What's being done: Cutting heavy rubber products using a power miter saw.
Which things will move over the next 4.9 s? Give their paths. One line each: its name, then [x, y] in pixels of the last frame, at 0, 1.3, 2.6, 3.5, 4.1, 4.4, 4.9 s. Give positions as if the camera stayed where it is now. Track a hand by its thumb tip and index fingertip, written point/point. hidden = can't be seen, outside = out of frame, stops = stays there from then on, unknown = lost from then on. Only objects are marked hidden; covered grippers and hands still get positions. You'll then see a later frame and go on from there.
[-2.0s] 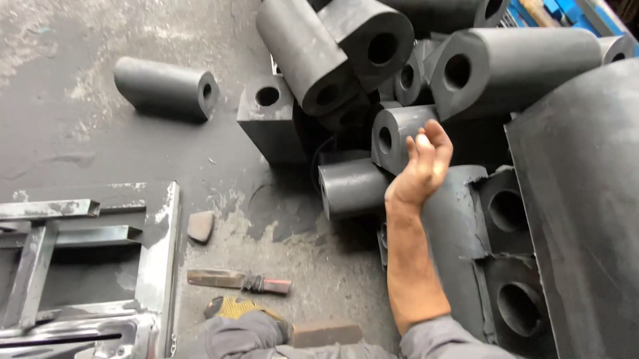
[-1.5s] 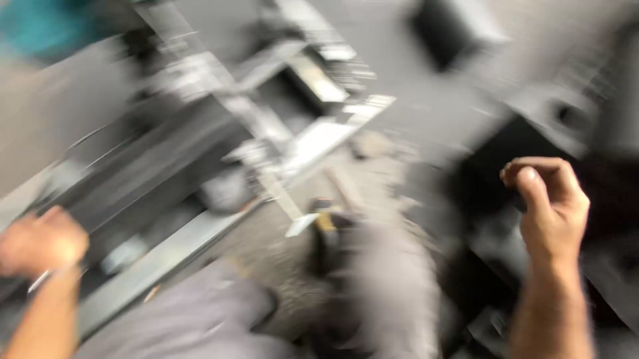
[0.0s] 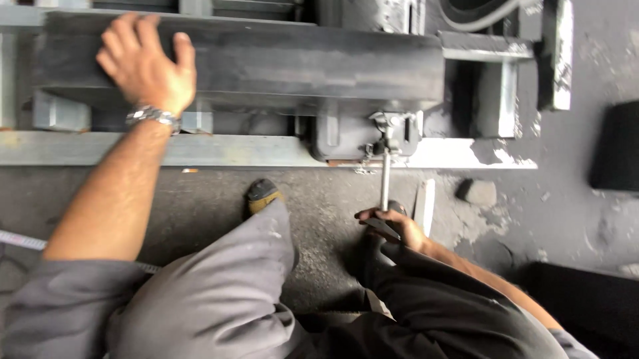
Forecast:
long black rubber fender: [245, 65] [243, 66] [245, 71] [244, 73] [247, 77] stops
saw vise screw with handle: [385, 182] [391, 183] [390, 184] [390, 181] [390, 183] [392, 184] [392, 193]
left hand: [178, 49]/[155, 23] [161, 61]/[148, 39] [153, 62]/[141, 44] [149, 60]/[127, 37] [155, 62]/[129, 32] stops
right hand: [381, 214]/[368, 218] [390, 214]/[390, 219] [390, 228]/[383, 216] [356, 246]/[355, 224] [401, 151]/[385, 166] [389, 167]/[374, 175] [395, 183]/[383, 186]

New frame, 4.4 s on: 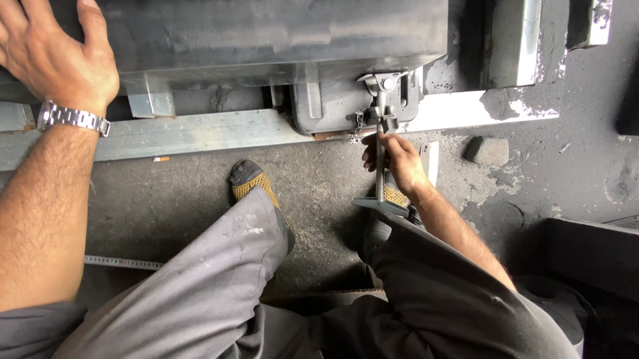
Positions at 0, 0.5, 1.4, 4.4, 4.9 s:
long black rubber fender: [210, 40] [210, 37] [213, 16] [210, 35] [206, 48]
saw vise screw with handle: [380, 162] [382, 171] [382, 180] stops
right hand: [382, 135]/[367, 145] [390, 152]/[377, 155] [412, 99]/[425, 63] [419, 52]/[415, 44] [384, 36]/[397, 46]

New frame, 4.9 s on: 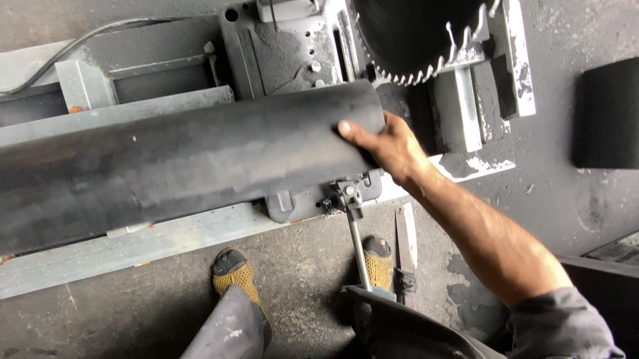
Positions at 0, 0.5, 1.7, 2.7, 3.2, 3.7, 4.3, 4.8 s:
long black rubber fender: [180, 160] [242, 169] [329, 123] [336, 121] [344, 118] [340, 113] [339, 114] [350, 98]
saw vise screw with handle: [358, 251] [358, 251] [358, 251] [358, 251] [358, 251] [358, 251] [358, 251] [368, 224]
right hand: [343, 127]/[360, 119] [492, 107]/[483, 111] [499, 137]/[489, 142] [469, 135]/[441, 114] [487, 129]/[457, 110] [491, 132]/[455, 115] [452, 140]/[434, 138] [370, 277]/[372, 247]

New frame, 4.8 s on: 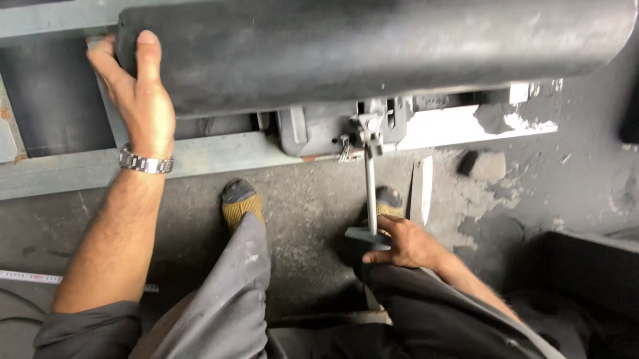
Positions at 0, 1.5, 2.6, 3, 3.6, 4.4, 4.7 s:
long black rubber fender: [369, 50] [358, 66] [356, 67] [354, 67] [352, 65] [360, 62] [362, 62]
saw vise screw with handle: [370, 194] [370, 177] [365, 179] [363, 176] [363, 176] [367, 176] [371, 180]
left hand: [143, 42]/[126, 34] [208, 56]/[167, 32] [206, 60]/[161, 32] [202, 62]/[158, 31] [205, 57]/[157, 32] [211, 59]/[168, 36] [215, 66]/[176, 35]
right hand: [366, 249]/[372, 220] [370, 226]/[361, 241] [376, 218]/[378, 233] [358, 232]/[373, 222] [382, 212]/[365, 224] [352, 234]/[377, 229] [386, 236]/[375, 216]

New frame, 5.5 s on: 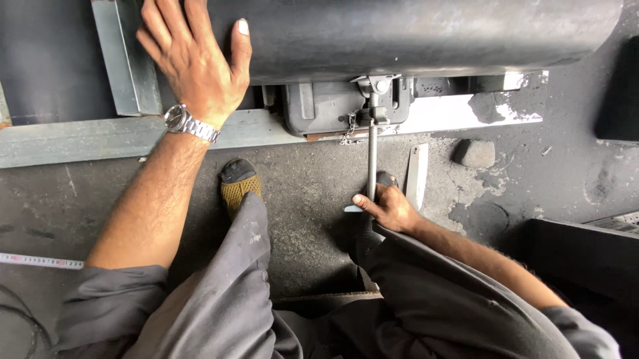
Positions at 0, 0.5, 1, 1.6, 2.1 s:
long black rubber fender: [379, 38] [392, 30] [388, 30] [365, 26] [356, 21]
right hand: [352, 201]/[369, 205] [347, 221]/[350, 206] [348, 217]/[364, 207] [344, 203]/[363, 216] [373, 204]/[372, 202]

